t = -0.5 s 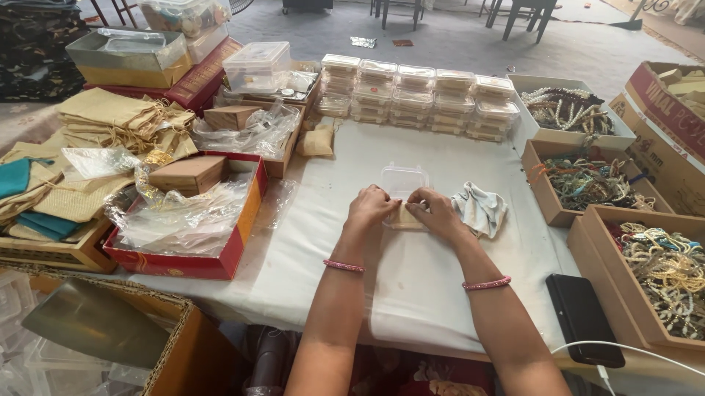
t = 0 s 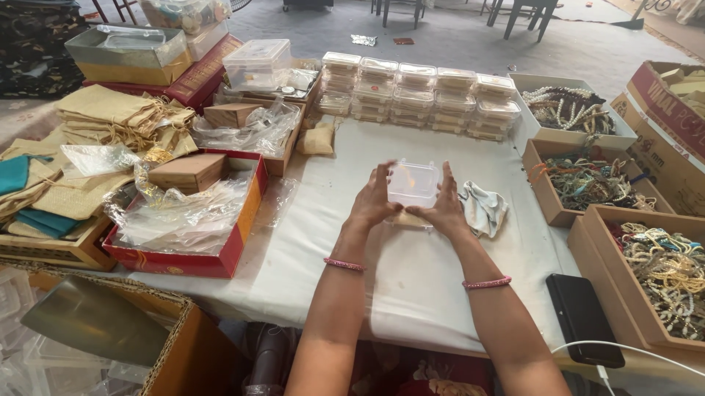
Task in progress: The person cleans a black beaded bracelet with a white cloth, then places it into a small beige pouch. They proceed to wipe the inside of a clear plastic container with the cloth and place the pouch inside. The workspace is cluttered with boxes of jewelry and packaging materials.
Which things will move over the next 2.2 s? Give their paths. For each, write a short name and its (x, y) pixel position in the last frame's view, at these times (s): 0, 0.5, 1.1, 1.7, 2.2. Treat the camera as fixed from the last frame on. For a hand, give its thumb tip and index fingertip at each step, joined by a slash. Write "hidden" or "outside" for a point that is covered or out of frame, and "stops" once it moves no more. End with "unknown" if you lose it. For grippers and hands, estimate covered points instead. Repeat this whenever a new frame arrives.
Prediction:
small beige pouch: (409, 218) (409, 218) (406, 203) stops
left hand: (403, 207)/(393, 165) (406, 209)/(392, 201) (390, 229)/(393, 178) (390, 229)/(394, 193) (395, 224)/(396, 192)
right hand: (406, 209)/(446, 161) (424, 192)/(421, 203) (412, 219)/(414, 197) (412, 220)/(411, 204) (409, 218)/(408, 199)

